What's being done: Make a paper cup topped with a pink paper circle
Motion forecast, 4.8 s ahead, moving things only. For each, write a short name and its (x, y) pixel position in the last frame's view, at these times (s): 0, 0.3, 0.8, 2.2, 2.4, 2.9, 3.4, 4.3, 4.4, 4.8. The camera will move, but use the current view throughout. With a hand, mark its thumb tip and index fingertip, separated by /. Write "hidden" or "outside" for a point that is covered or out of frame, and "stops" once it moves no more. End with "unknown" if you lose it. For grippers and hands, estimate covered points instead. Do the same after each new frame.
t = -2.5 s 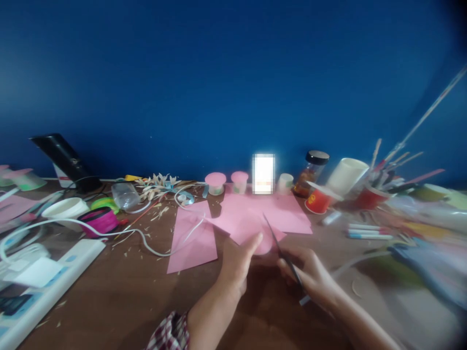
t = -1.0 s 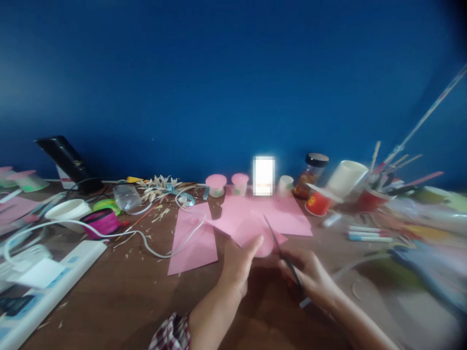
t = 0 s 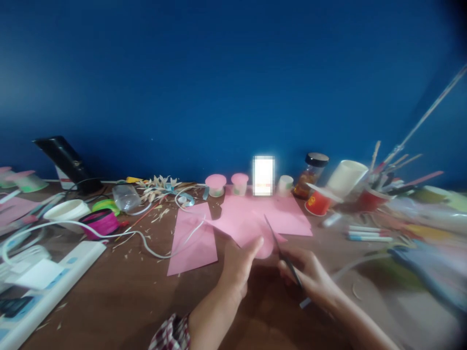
left hand: (262, 235)/(251, 229) (264, 235)/(253, 227) (264, 234)/(252, 225) (262, 233)/(255, 231) (262, 234)/(255, 231) (260, 232)/(253, 230) (253, 228)/(246, 225) (263, 234)/(255, 232) stops
right hand: (276, 264)/(276, 265) (275, 264)/(280, 268) (275, 263)/(282, 271) (276, 262)/(279, 270) (275, 261)/(271, 260) (275, 261)/(271, 265) (278, 262)/(270, 263) (278, 261)/(283, 274) (279, 261)/(282, 273) (277, 262)/(279, 271)

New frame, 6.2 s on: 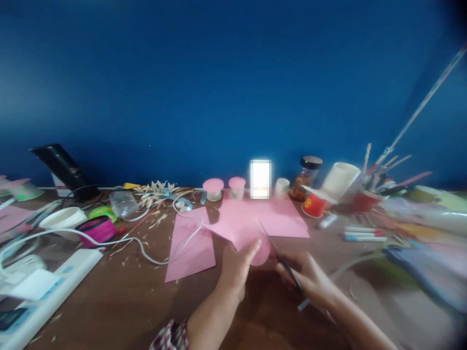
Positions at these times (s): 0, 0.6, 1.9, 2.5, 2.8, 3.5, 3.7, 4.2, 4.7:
black-handled scissors: (279, 258) (278, 257) (299, 246) (296, 246) (292, 246) (294, 243) (294, 243) (295, 241) (297, 241)
left hand: (259, 237)/(249, 233) (262, 239)/(250, 232) (261, 237)/(252, 231) (267, 242)/(258, 236) (271, 247)/(263, 239) stops
right hand: (273, 264)/(271, 270) (273, 265)/(275, 272) (275, 255)/(278, 231) (278, 254)/(276, 237) (280, 255)/(277, 237) (283, 250)/(282, 232) (284, 250)/(281, 233) (288, 251)/(283, 233) (295, 251)/(285, 233)

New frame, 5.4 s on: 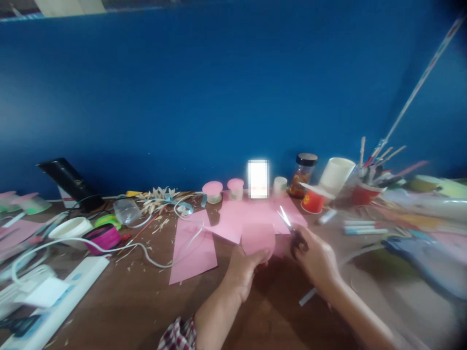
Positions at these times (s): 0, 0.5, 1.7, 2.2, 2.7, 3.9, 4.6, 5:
black-handled scissors: (293, 230) (337, 230) (261, 269) (261, 269) (261, 269) (265, 269) (277, 245) (268, 250)
rounded pink paper piece: (252, 235) (246, 231) (235, 227) (248, 228) (237, 225) (241, 229) (234, 221) (236, 222)
pointed pink paper scrap: (282, 245) (291, 232) stops
left hand: (273, 248)/(264, 238) (264, 242)/(256, 235) (247, 231)/(244, 236) (255, 235)/(250, 237) (249, 232)/(246, 236) (252, 233)/(251, 236) (247, 219)/(242, 225) (249, 225)/(245, 227)
right hand: (298, 246)/(288, 227) (335, 222)/(325, 209) unknown

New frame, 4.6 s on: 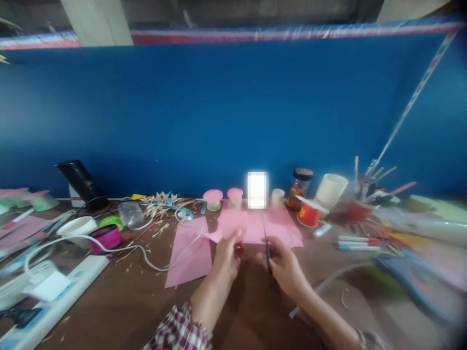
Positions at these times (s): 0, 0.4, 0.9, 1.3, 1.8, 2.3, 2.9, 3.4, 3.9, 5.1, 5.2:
black-handled scissors: (268, 251) (258, 254) (257, 255) (256, 255) stops
rounded pink paper piece: (231, 228) (233, 230) (234, 232) (235, 233) stops
left hand: (244, 228)/(239, 233) (245, 233)/(242, 235) (245, 234)/(240, 233) (247, 235)/(242, 235) stops
right hand: (256, 252)/(261, 240) (251, 264)/(249, 252) (253, 265)/(250, 254) (252, 264)/(250, 255) (254, 264)/(249, 257) stops

